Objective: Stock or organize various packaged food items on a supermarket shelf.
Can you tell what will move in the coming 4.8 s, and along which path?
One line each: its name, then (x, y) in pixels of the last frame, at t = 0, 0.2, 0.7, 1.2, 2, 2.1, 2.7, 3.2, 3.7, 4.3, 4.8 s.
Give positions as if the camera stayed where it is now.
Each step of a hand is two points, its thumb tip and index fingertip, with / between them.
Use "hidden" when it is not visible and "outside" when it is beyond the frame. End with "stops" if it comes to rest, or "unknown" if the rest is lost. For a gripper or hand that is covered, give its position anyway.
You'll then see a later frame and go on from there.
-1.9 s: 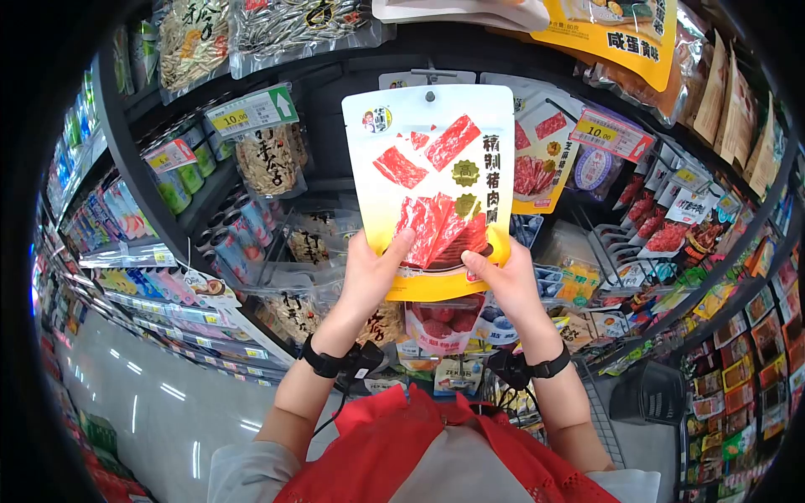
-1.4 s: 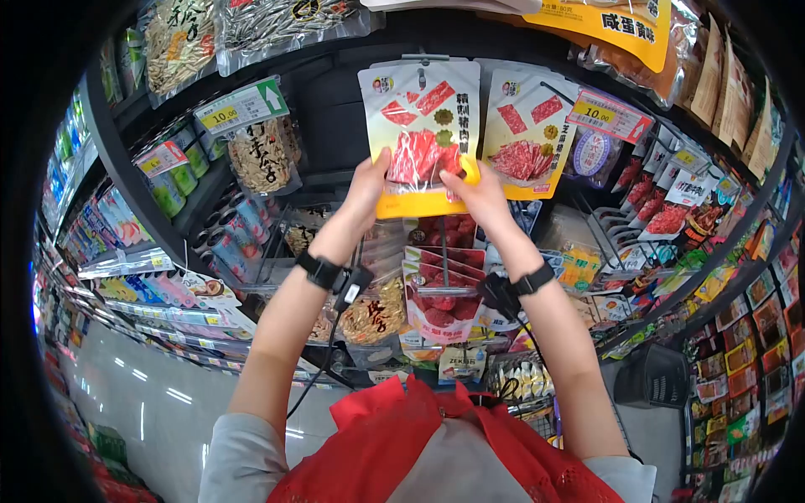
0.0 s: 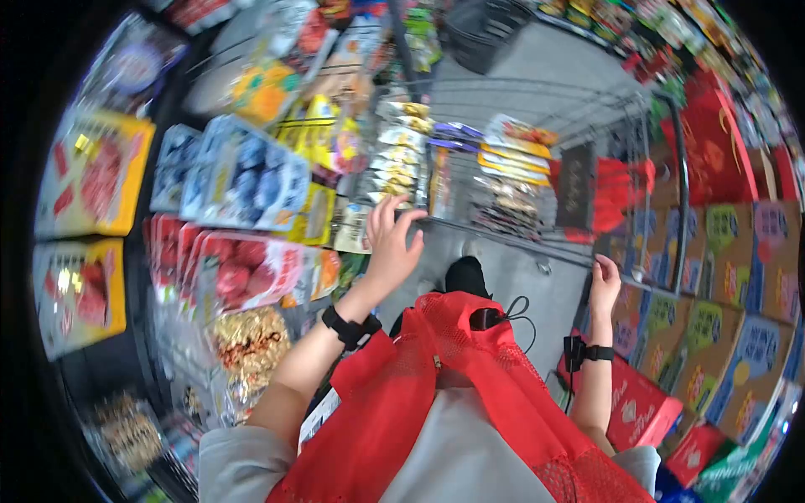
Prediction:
white and yellow pork jerky pouch: (516, 151) (516, 151) (529, 138) (536, 134) (397, 194) (341, 220) (205, 337) (155, 399) (140, 401) (112, 370) (107, 333)
left hand: (419, 232)/(423, 214) (498, 186)/(504, 172) (528, 147)/(527, 140) (530, 126)/(532, 125) (330, 255)/(305, 227) (303, 313)/(297, 283) (233, 448)/(223, 431) (172, 486)/(162, 469) (154, 501)/(146, 476) (114, 436)/(112, 415) (120, 411)/(118, 413)
right hand: (596, 260)/(595, 253) (613, 242)/(611, 237) (582, 157)/(582, 155) (568, 166)/(580, 151) (411, 207)/(409, 208) (349, 243)/(350, 242) (232, 434)/(212, 410) unknown

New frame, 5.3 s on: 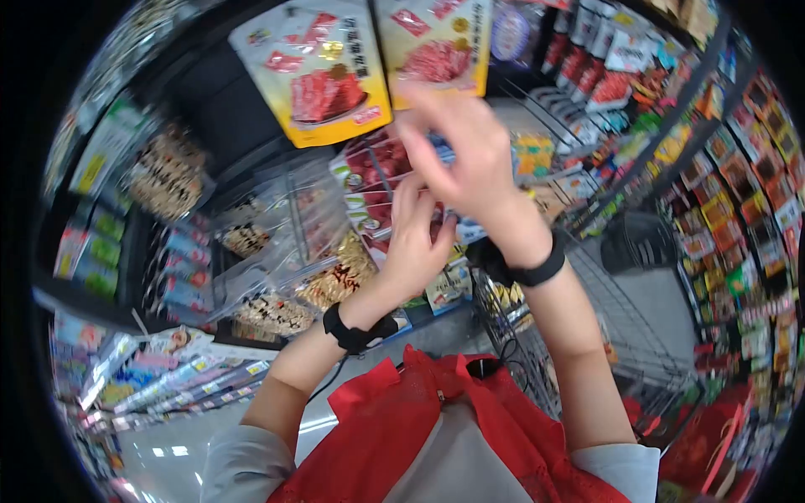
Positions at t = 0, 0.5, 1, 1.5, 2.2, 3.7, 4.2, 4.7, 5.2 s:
purple bag of dried plums: hidden (574, 289) (574, 289) (575, 291) (598, 293) (421, 281) (445, 296) (553, 267) (582, 142)
gray wire shopping cart: (579, 333) (579, 333) (579, 333) (579, 333) (579, 333) (593, 342) (612, 334) (643, 314) (673, 299)
left hand: (450, 222)/(445, 185) (573, 291)/(581, 288) (594, 288)/(590, 289) (583, 289)/(582, 289) (587, 312)/(600, 309) (411, 306)/(409, 284) (431, 319)/(430, 307) (545, 282)/(539, 264) (590, 152)/(578, 145)
right hand: (411, 133)/(406, 103) (607, 359)/(606, 358) (635, 368)/(635, 366) (626, 375)/(625, 374) (625, 305)/(616, 297) (537, 331)/(545, 336) (564, 318)/(569, 328) (591, 315)/(593, 321) (630, 252)/(628, 258)

